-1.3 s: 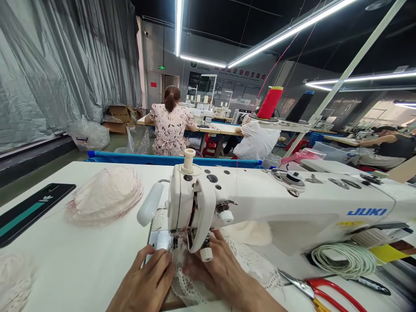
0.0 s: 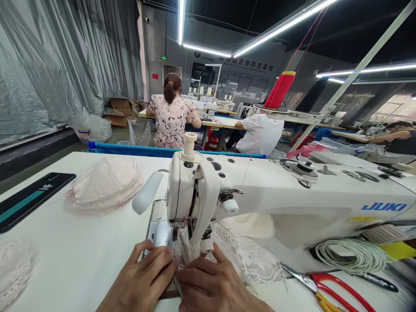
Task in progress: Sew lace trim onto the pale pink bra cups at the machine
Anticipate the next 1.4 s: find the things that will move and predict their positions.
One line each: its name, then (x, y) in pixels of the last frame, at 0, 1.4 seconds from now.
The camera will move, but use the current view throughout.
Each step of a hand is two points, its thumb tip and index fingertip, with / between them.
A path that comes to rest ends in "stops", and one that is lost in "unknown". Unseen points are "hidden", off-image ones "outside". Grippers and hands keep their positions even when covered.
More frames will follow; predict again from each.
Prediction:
left hand: (171, 273)/(180, 262) (163, 259)/(174, 245)
right hand: (179, 291)/(192, 297) (176, 278)/(183, 261)

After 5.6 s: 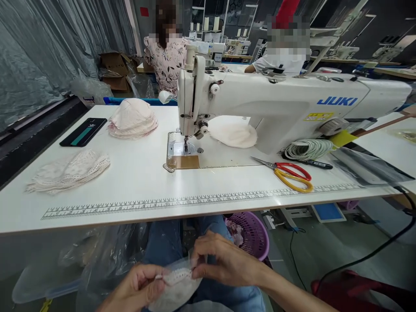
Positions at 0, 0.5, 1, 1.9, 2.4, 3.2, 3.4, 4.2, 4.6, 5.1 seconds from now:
pale pink lace-trimmed bra cup: (174, 286) (173, 294) (178, 299) (179, 295) (176, 295) (178, 292) (182, 289) (185, 294) (188, 287) (190, 289)
right hand: (191, 280)/(195, 273) (181, 309)/(186, 290) (199, 311)/(196, 293) (202, 297)/(197, 293) (201, 293)/(196, 287) (199, 305)/(193, 293) (203, 305)/(198, 292) (198, 308)/(194, 292) (202, 298)/(201, 287) (208, 300)/(203, 289)

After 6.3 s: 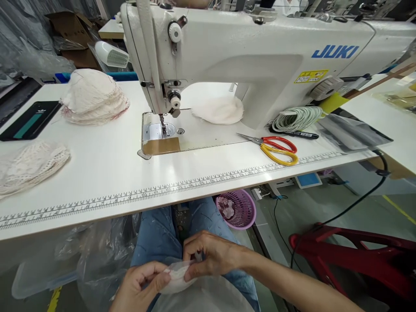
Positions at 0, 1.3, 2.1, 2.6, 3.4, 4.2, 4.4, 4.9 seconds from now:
pale pink lace-trimmed bra cup: (177, 276) (175, 274) (175, 279) (171, 273) (163, 264) (168, 286) stops
left hand: (171, 271)/(175, 278) (177, 269)/(178, 281) (178, 279)/(176, 286) unknown
right hand: (183, 291)/(189, 276) (183, 281)/(186, 273) (195, 288)/(190, 279) (187, 251)/(184, 244) (170, 266)/(170, 256) (175, 285)/(175, 276) (179, 280)/(179, 271) (182, 275)/(183, 269)

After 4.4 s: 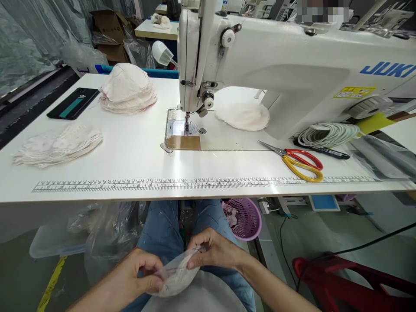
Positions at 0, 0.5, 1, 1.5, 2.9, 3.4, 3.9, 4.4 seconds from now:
pale pink lace-trimmed bra cup: (177, 274) (177, 275) (184, 266) (186, 269) (184, 272) (184, 281) (178, 276) (181, 274)
left hand: (164, 282)/(167, 291) (165, 281)/(171, 288) (184, 277)/(171, 281) (181, 271)/(174, 279) (186, 273)/(169, 277) (175, 287)/(170, 297) (167, 285)/(183, 276) (176, 287)/(176, 292)
right hand: (189, 271)/(187, 263) (191, 267)/(190, 262) (184, 274)/(185, 268) (184, 275)/(183, 267) (188, 279)/(188, 270) (186, 288)/(185, 279) (185, 287)/(188, 276) (183, 286)/(187, 274)

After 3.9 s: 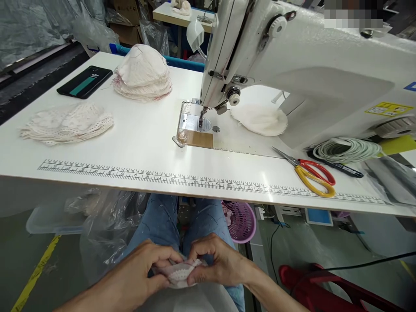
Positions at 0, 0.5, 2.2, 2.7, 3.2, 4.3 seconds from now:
pale pink lace-trimmed bra cup: (179, 273) (181, 271) (185, 275) hidden hidden (192, 263)
scissors with red and yellow handles: (309, 172) (309, 172) (309, 172) (309, 172) (315, 170) (236, 272)
left hand: (167, 281)/(183, 273) (176, 283)/(175, 288) (179, 273)/(170, 280) unknown
right hand: (187, 286)/(188, 274) (185, 284)/(187, 272) (188, 279)/(189, 276) (192, 265)/(190, 260) (324, 175)/(314, 170) (238, 297)/(230, 258)

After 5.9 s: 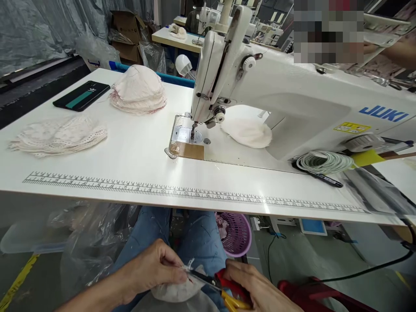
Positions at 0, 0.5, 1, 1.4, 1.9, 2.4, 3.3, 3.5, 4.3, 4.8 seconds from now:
pale pink lace-trimmed bra cup: (178, 284) (181, 290) (182, 293) (182, 286) (173, 285) (174, 288) (183, 279) (190, 270) (107, 165) (146, 88)
scissors with red and yellow handles: (221, 289) (221, 292) (221, 291) (261, 252) (235, 270) (221, 280) (243, 258) (266, 207) (268, 182) (268, 182)
left hand: (193, 274)/(190, 285) (195, 279)/(181, 295) (193, 283)/(178, 292) (195, 276)/(191, 279) (186, 277)/(183, 282) (189, 281)/(184, 289) (191, 269)/(188, 277) (187, 272)/(184, 272) (80, 148)/(102, 147) (135, 81)/(133, 75)
right hand: (231, 306)/(219, 286) (229, 307)/(220, 292) (227, 306)/(218, 292) (252, 255)/(253, 243) (242, 276)/(233, 255) (233, 298)/(221, 278) (244, 268)/(241, 250) (268, 213)/(264, 206) (103, 108)/(123, 125) (155, 69)/(159, 69)

